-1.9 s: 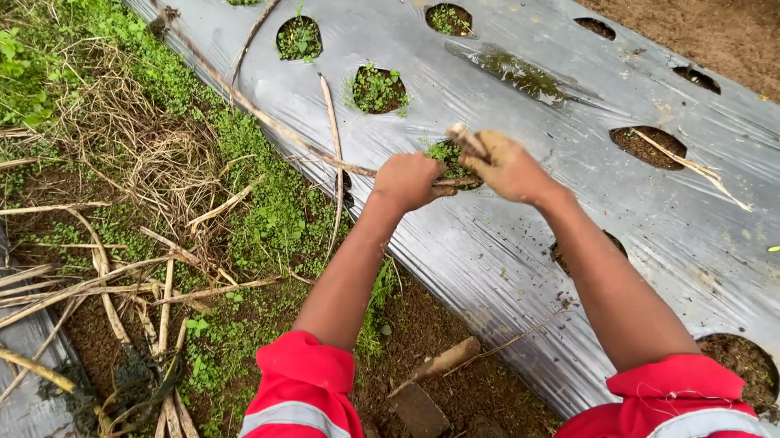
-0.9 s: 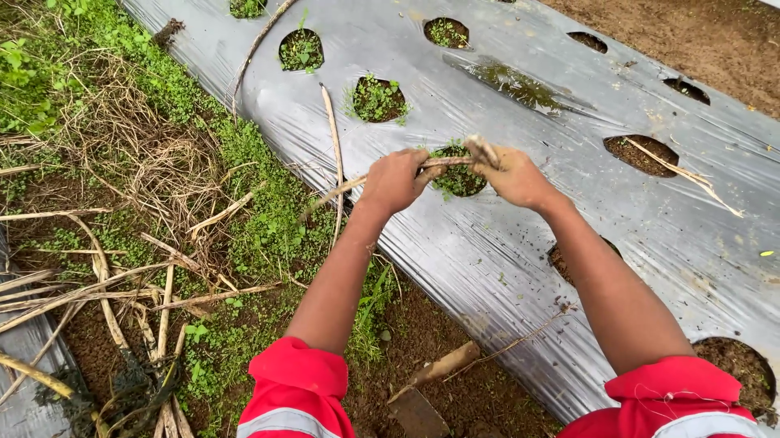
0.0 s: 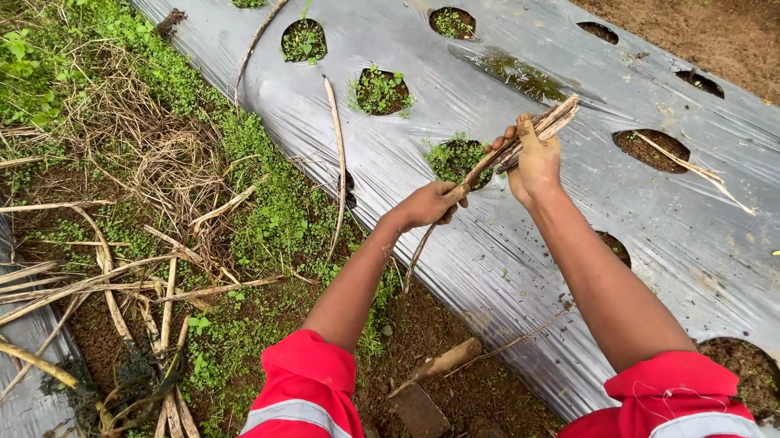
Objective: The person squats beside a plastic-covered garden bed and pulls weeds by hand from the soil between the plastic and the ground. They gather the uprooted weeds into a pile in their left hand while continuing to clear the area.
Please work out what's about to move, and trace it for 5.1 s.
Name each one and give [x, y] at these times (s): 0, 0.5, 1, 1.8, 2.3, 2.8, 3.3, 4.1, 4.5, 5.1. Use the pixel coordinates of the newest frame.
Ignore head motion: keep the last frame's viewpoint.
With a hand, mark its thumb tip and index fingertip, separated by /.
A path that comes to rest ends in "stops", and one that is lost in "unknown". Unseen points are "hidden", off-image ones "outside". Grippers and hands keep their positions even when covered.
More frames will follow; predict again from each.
bundle of dry stalks: [522, 140] [461, 176] [435, 174] [340, 192] [407, 167] [423, 182] [434, 198] [415, 167] [422, 184] [446, 191]
long pale dry stalk: [342, 161] [342, 161] [342, 161] [341, 148] [461, 157] [482, 161] [498, 167] [459, 189] [465, 177] hidden
left hand: [460, 191]/[464, 207] [449, 191]/[443, 180] [467, 175]/[455, 165] [350, 205]/[340, 203] [413, 183]/[406, 179] [429, 207]/[424, 203] [439, 222]/[436, 214] [441, 176]/[436, 166] [455, 161]/[425, 152] [468, 165]/[454, 161]
right hand: [522, 115]/[519, 120] [460, 191]/[463, 175] [434, 193]/[437, 189] [423, 267]/[425, 262] [500, 156]/[497, 133] [514, 159]/[504, 148] [524, 130]/[525, 131] [454, 190]/[460, 188] [458, 167]/[461, 167] [452, 176]/[437, 170]

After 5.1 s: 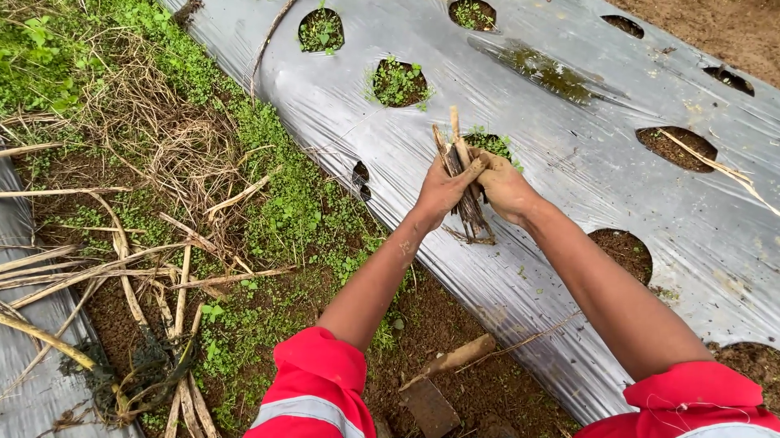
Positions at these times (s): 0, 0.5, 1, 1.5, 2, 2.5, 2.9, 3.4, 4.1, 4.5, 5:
bundle of dry stalks: [463, 183] [435, 172] [421, 167] [442, 182] [441, 184] [428, 190] [427, 189] [411, 176] [380, 176] [417, 175] [423, 181]
left hand: [487, 156]/[472, 152] [444, 144]/[450, 142] [435, 148]/[432, 149] [466, 173]/[450, 164] [448, 189]/[439, 178] [450, 186]/[439, 180] [451, 183]/[441, 192] [428, 164]/[422, 179] [403, 168]/[379, 169] [440, 180]/[431, 168] [440, 190]/[426, 175]
right hand: [470, 168]/[455, 161] [457, 174]/[459, 158] [476, 176]/[474, 173] [467, 180]/[465, 159] [500, 159]/[502, 155] [513, 184]/[521, 173] [515, 187]/[523, 173] [507, 163]/[512, 159] [501, 175]/[501, 161] [503, 172]/[502, 166] [511, 135]/[511, 133]

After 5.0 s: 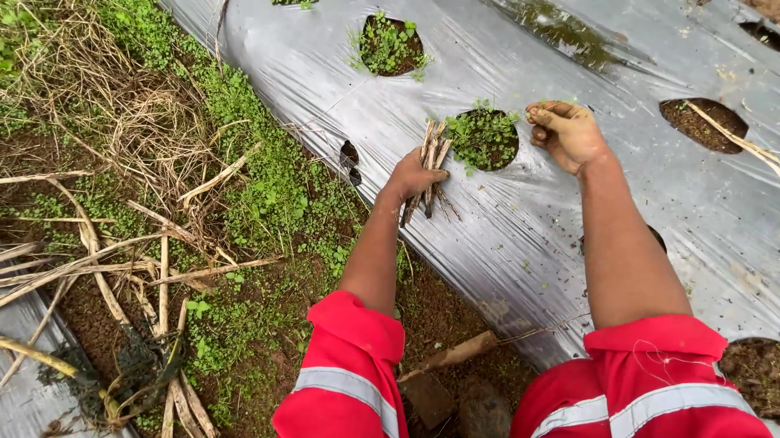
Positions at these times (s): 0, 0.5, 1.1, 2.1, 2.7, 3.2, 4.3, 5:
clump of leafy green weeds: [483, 136] [483, 136] [483, 136] [480, 134] [495, 123] [483, 129] [484, 124] [483, 123]
left hand: [447, 177]/[432, 157] [444, 188]/[425, 157] [444, 187]/[429, 157] [451, 157]/[426, 138] [453, 159]/[430, 138] [457, 159]/[423, 136] [456, 160]/[428, 138] [453, 167]/[430, 150]
right hand: [532, 114]/[531, 111] [505, 153]/[515, 132] [504, 148]/[507, 140] [495, 167]/[492, 153] [511, 121]/[512, 117] [477, 155]/[473, 148] [486, 143]/[487, 132] [484, 144]/[493, 135]

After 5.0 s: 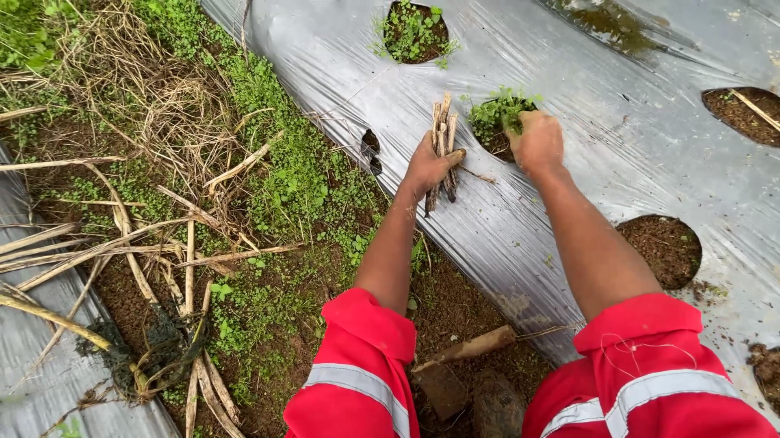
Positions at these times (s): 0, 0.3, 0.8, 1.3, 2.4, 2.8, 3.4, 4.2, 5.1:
clump of leafy green weeds: [502, 112] [521, 109] [509, 116] [517, 116] [495, 116] [514, 114] [507, 108] [506, 114] [517, 112]
right hand: [502, 134]/[512, 124] [526, 130]/[533, 127] [528, 134]/[530, 122] [513, 142]/[517, 137] [488, 145]/[493, 130] [516, 126]/[538, 122] [502, 128]/[514, 127] [514, 129]/[524, 118] [526, 126]/[528, 115]

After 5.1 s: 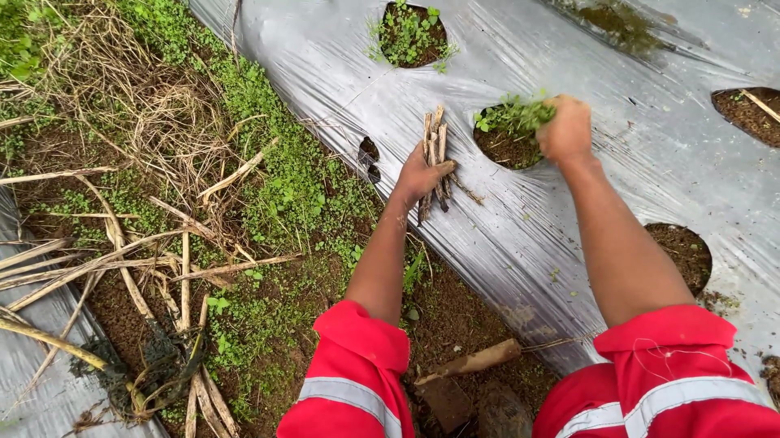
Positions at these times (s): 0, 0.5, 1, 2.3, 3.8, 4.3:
clump of leafy green weeds: [522, 116] [537, 112] [518, 111] [506, 116] [517, 120] [535, 108]
right hand: [532, 129]/[533, 118] [538, 127]/[559, 109] [524, 123]/[529, 121] [490, 139]/[502, 112] [519, 143]/[535, 113] [517, 129]/[527, 105]

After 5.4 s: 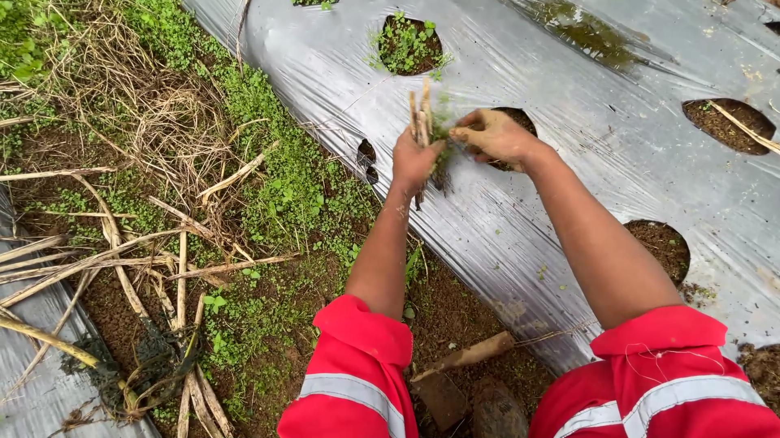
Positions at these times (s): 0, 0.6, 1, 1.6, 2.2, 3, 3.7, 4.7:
bundle of dry stalks: [422, 137] [370, 146] [439, 151] [373, 170] [371, 198] [354, 224] [371, 223] [338, 236]
clump of leafy green weeds: [439, 136] [387, 146] [454, 138] [389, 161] [393, 200] [389, 217] [385, 230] hidden
small wooden-handled hoe: [453, 364] [453, 364] [453, 364] [453, 364] [396, 336] [421, 377] stops
left hand: [455, 145]/[427, 129] [413, 139]/[379, 137] [460, 145]/[462, 146] [407, 160]/[364, 163] [405, 198]/[392, 179] [379, 245]/[367, 234] [402, 258]/[368, 216] [363, 245]/[347, 235]
right hand: [449, 132]/[459, 128] [448, 184]/[448, 174] [480, 136]/[475, 124] [455, 342]/[463, 323] [414, 346]/[437, 341] [426, 234]/[426, 214] [393, 218]/[395, 220] [400, 249]/[403, 249]

